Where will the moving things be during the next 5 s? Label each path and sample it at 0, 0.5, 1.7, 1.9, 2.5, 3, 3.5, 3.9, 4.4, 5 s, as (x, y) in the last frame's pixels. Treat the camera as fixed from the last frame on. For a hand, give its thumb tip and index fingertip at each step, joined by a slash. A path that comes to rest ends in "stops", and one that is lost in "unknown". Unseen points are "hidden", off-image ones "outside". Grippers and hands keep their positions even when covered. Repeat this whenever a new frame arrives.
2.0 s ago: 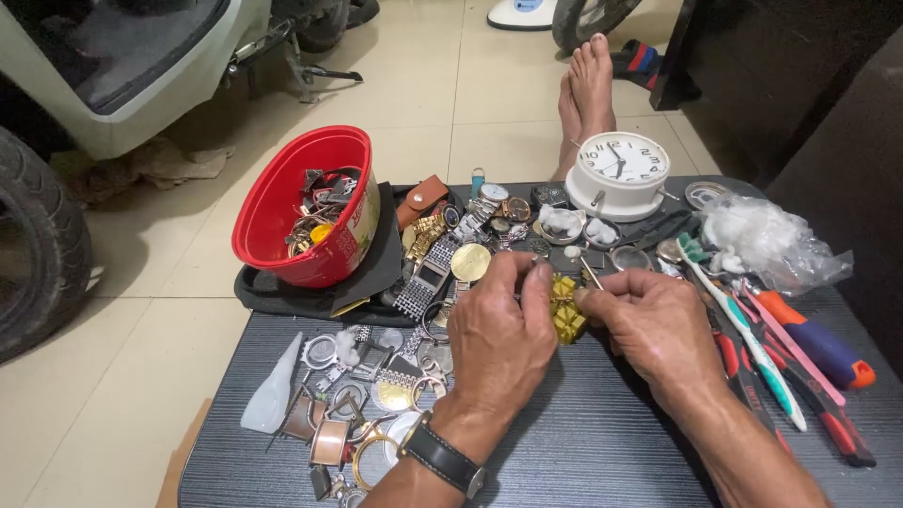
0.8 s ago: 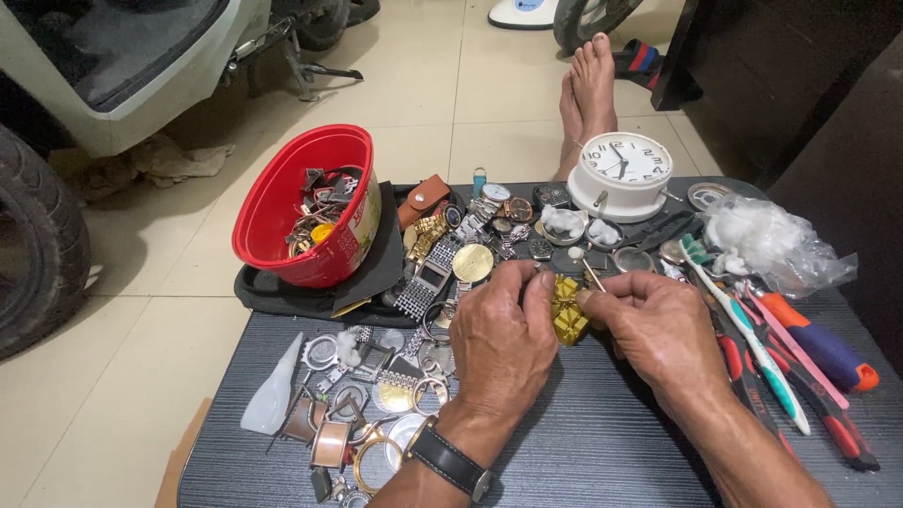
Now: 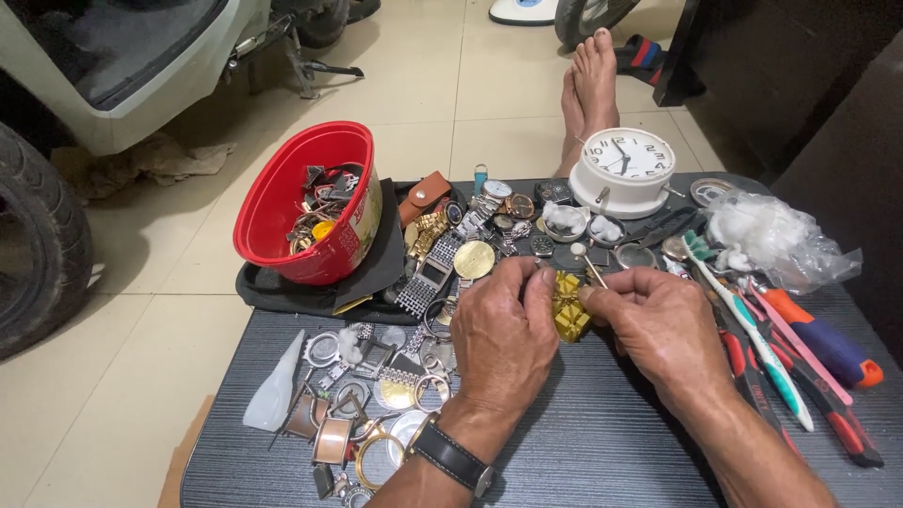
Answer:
right hand: (590, 303)/(592, 300) (590, 302)/(597, 298) (583, 302)/(593, 295) (575, 299)/(593, 299) (574, 303)/(595, 304) (572, 299)/(594, 302) (575, 298)/(592, 300) (584, 314)/(596, 298) (579, 299)/(596, 311) (580, 304)/(598, 305)

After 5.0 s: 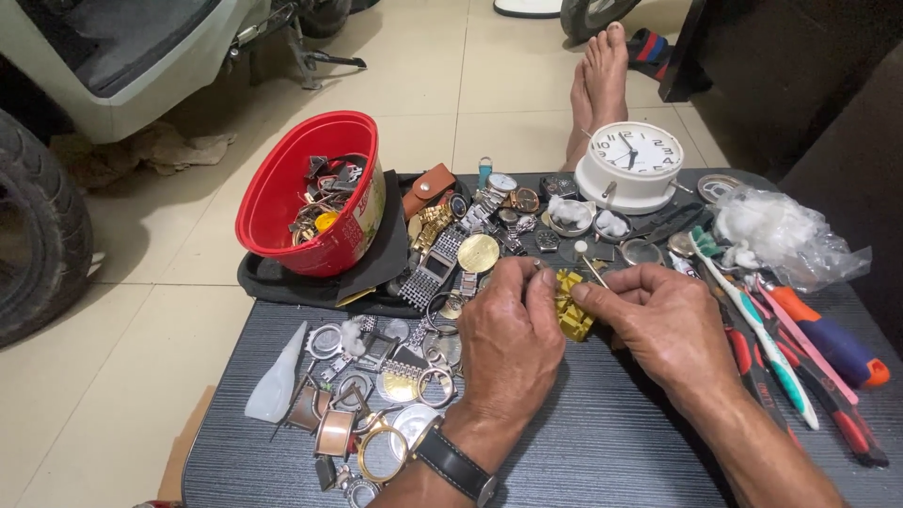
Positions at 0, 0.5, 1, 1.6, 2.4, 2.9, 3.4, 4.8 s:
small metal hammer: (595, 274) (597, 275) (601, 266) (624, 237) (631, 229) (608, 264) (613, 281) (601, 274)
small metal pin punch: (540, 265) (543, 265) (556, 266) (568, 271) (573, 271) (569, 274) (572, 278) (532, 265)
left hand: (546, 275)/(544, 278) (548, 276)/(546, 279) (557, 275)/(565, 284) (564, 288)/(567, 281) (567, 288)/(571, 282) (562, 297)/(572, 276) (571, 292)/(572, 282) (540, 276)/(533, 273)
right hand: (582, 299)/(600, 300) (584, 300)/(601, 301) (613, 292)/(602, 293) (653, 270)/(643, 248) (655, 264)/(652, 244) (634, 301)/(624, 285) (587, 297)/(617, 283) (581, 296)/(595, 299)

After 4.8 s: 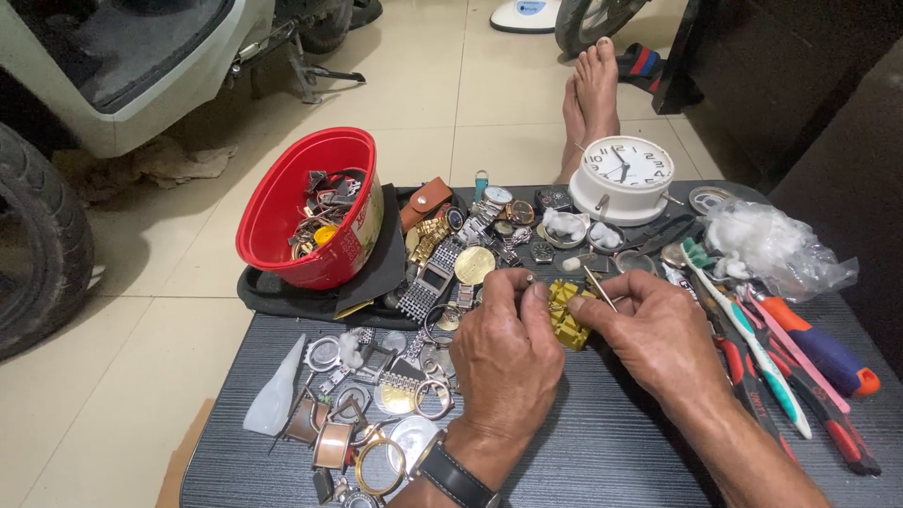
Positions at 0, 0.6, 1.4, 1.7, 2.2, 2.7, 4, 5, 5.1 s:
small metal hammer: (598, 286) (601, 286) (602, 288) (601, 291) (587, 267) (595, 269) (600, 267) (594, 286) (593, 287)
small metal pin punch: (529, 278) (524, 281) (531, 280) (544, 283) (552, 284) stops
left hand: (537, 289)/(531, 286) (529, 292)/(525, 286) (537, 292)/(530, 284) (544, 293)/(547, 295) (545, 297)/(553, 288) (547, 297)/(554, 290) (552, 303)/(556, 287) (554, 300)/(554, 285) (552, 298)/(553, 293)
right hand: (579, 308)/(593, 310) (580, 308)/(594, 311) (581, 308)/(596, 311) (581, 312)/(593, 315) (610, 294)/(597, 285) (623, 294)/(611, 279) (620, 304)/(606, 296) (572, 300)/(590, 295) (570, 301)/(588, 297)

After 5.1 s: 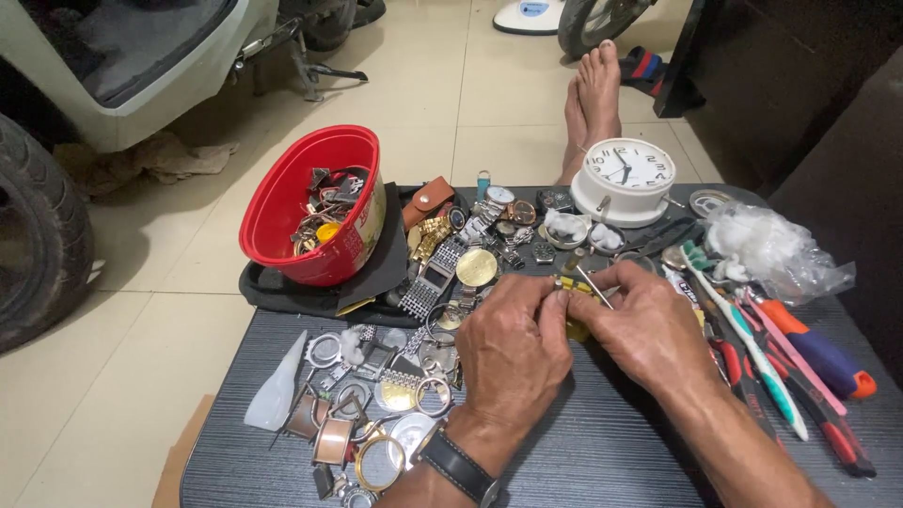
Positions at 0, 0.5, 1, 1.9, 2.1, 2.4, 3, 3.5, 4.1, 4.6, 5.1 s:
small metal hammer: (594, 286) (591, 282) (591, 285) (605, 290) (605, 289) (605, 290) (604, 292) (605, 291) (594, 256) (597, 258) (607, 244)
small metal pin punch: (559, 284) (565, 282) (528, 224) (525, 278) (526, 277) (521, 278) (521, 279) (542, 278) (555, 283) stops
left hand: (553, 296)/(554, 292) (560, 294)/(564, 281) (539, 233)/(541, 230) (533, 286)/(525, 279) (534, 286)/(525, 280) (530, 286)/(526, 283) (528, 287)/(525, 278) (540, 290)/(543, 286) (548, 298)/(554, 295) (548, 296)/(555, 288) (549, 296)/(555, 285)
right hand: (571, 300)/(589, 296) (574, 299)/(587, 299) (561, 305)/(584, 301) (575, 303)/(610, 326) (576, 303)/(611, 326) (576, 304)/(609, 324) (573, 306)/(609, 325) (579, 306)/(608, 320) (615, 285)/(606, 284) (621, 284)/(611, 274) (628, 273)/(618, 277)

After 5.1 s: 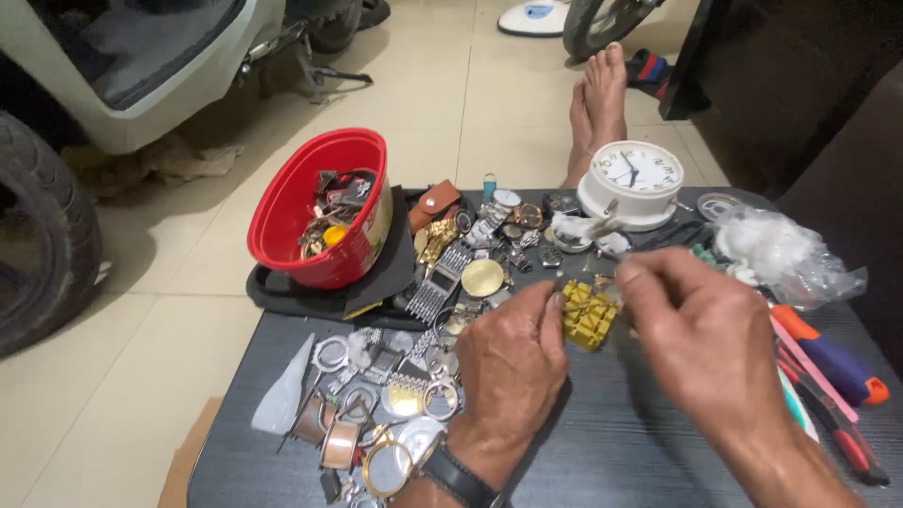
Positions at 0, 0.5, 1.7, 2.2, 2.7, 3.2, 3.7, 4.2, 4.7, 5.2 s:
small metal hammer: (610, 250) (610, 287) (609, 287) (606, 287) (605, 285) (612, 287) (628, 265) (631, 247) (637, 237) (637, 245)
left hand: (552, 301)/(558, 291) (552, 304)/(552, 290) (548, 296)/(546, 304) (553, 304)/(550, 307) (537, 288)/(548, 297) (553, 296)/(561, 302) (560, 305)/(561, 303) stops
right hand: (631, 279)/(621, 283) (606, 312)/(615, 313) (607, 311)/(613, 317) (607, 313)/(610, 315) (605, 318)/(605, 316) (610, 317)/(609, 314) (647, 294)/(642, 272) (650, 277)/(640, 265) (656, 267)/(646, 248) (650, 278)/(639, 268)

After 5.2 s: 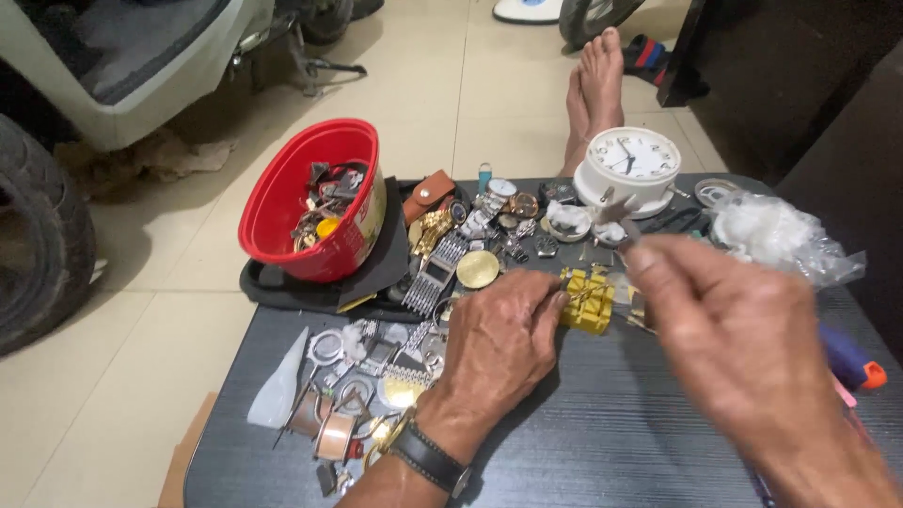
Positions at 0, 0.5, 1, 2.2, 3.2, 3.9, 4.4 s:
small metal hammer: (631, 231) (636, 234) (638, 225) (582, 248) (603, 256) (591, 270) (609, 241)
small metal pin punch: (563, 284) (563, 284) (556, 284) (555, 299) (549, 302) (545, 293) (548, 300)
left hand: (556, 298)/(558, 296) (554, 298)/(560, 294) (547, 299)/(556, 290) (549, 317)/(552, 306) (546, 316)/(555, 312) (533, 302)/(533, 307) (535, 310)/(534, 324)
right hand: (643, 265)/(633, 255) (662, 272)/(645, 262) (655, 252)/(646, 246) (571, 268)/(565, 294) (612, 270)/(585, 268) (606, 298)/(596, 287) (627, 276)/(621, 254)

